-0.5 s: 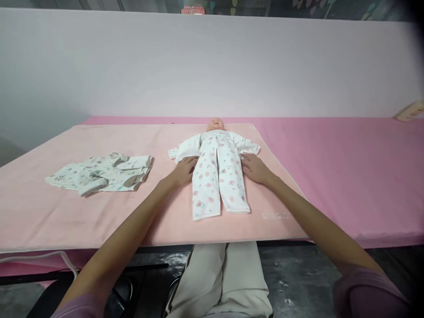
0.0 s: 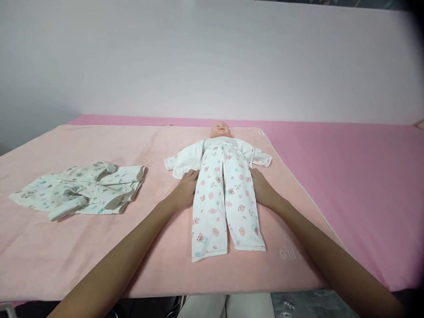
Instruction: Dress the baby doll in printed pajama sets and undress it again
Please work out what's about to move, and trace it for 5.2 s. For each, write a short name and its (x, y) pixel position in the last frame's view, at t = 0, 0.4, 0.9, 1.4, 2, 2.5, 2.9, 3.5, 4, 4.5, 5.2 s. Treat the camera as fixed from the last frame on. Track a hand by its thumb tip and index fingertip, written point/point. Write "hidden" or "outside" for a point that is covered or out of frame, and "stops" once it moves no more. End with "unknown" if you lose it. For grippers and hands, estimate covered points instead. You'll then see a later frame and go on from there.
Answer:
white pajama pants with pink print: (225, 196) (225, 195) (225, 193) (225, 193) (224, 194) (224, 192) (223, 196) (223, 181) (223, 201) (223, 201) (223, 196)
left hand: (206, 189)/(205, 192) (202, 190)/(200, 192) (207, 197)/(205, 195) (205, 197)/(204, 194) (207, 201)/(206, 193) unknown
right hand: (244, 183)/(242, 184) (265, 177)/(265, 183) (246, 191)/(243, 194) (248, 191)/(241, 192) (248, 194)/(256, 200) (247, 198)/(246, 198) (246, 194)/(237, 197) (265, 182)/(254, 180) (263, 228)/(260, 218) (252, 193)/(248, 191) (253, 196)/(256, 204)

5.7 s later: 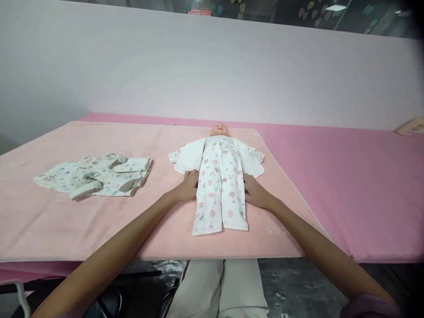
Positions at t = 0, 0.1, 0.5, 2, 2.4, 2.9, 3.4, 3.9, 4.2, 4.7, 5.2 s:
white pajama pants with pink print: (221, 184) (221, 184) (221, 184) (221, 199) stops
white pajama shirt with pink print: (219, 145) (219, 145) (219, 145) (219, 154) stops

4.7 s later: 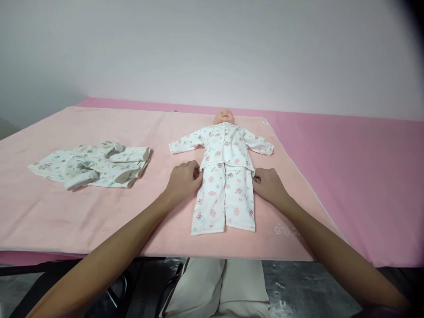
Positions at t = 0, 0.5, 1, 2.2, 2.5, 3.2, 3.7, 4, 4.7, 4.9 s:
left hand: (203, 172)/(197, 176) (197, 175)/(192, 180) (214, 202)/(196, 204) (217, 256)/(216, 225) (206, 295)/(197, 284) (222, 139)/(224, 139) (225, 144)/(227, 144) (226, 145)/(225, 146) (227, 143)/(223, 146) (226, 142)/(222, 142)
right hand: (250, 177)/(262, 183) (255, 178)/(266, 184) (239, 199)/(252, 201) (249, 227)/(249, 220) (257, 249)/(260, 257) (223, 142)/(231, 145) (231, 140)/(231, 142) (231, 143)/(233, 144) (229, 140)/(231, 141) (231, 144)/(231, 141)

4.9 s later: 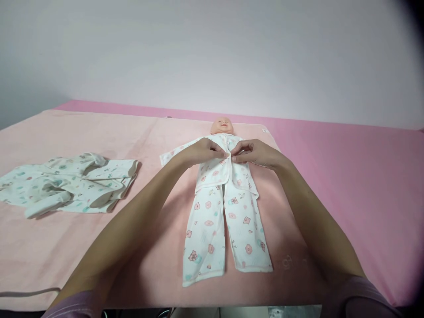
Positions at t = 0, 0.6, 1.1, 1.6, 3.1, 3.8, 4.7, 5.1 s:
left hand: (225, 157)/(221, 157) (232, 160)/(226, 162) stops

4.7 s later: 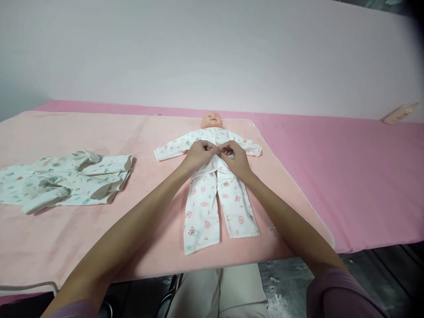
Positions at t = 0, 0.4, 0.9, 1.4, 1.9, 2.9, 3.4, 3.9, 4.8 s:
left hand: (221, 150)/(217, 154) (219, 148)/(217, 151) (203, 149)/(199, 143) (159, 152)/(159, 148) (151, 147)/(147, 146) (212, 137)/(212, 138) (212, 137)/(212, 139) (212, 139)/(210, 140) (216, 138)/(211, 142)
right hand: (218, 151)/(220, 150) (221, 146)/(223, 151) (237, 145)/(236, 144) (259, 151)/(256, 149) (273, 143)/(274, 146) (217, 141)/(217, 138) (216, 139)/(216, 137) stops

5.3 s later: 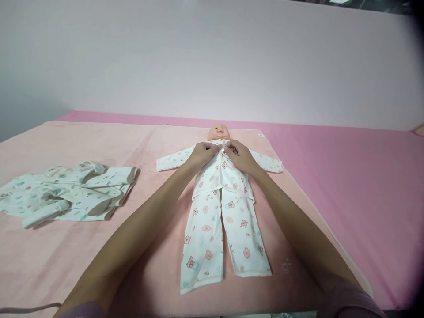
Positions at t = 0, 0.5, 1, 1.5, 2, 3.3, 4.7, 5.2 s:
left hand: (223, 147)/(209, 155) (223, 150)/(217, 151) (218, 142)/(215, 139) (217, 140)/(220, 140) (225, 142)/(221, 143) (219, 143)/(221, 140) (220, 143)/(217, 143) (202, 162)/(201, 160)
right hand: (225, 147)/(227, 153) (225, 147)/(226, 152) (226, 142)/(226, 137) (222, 139)/(223, 139) (222, 142)/(224, 141) (224, 143)/(222, 137) (223, 141)/(227, 141) (247, 175)/(246, 166)

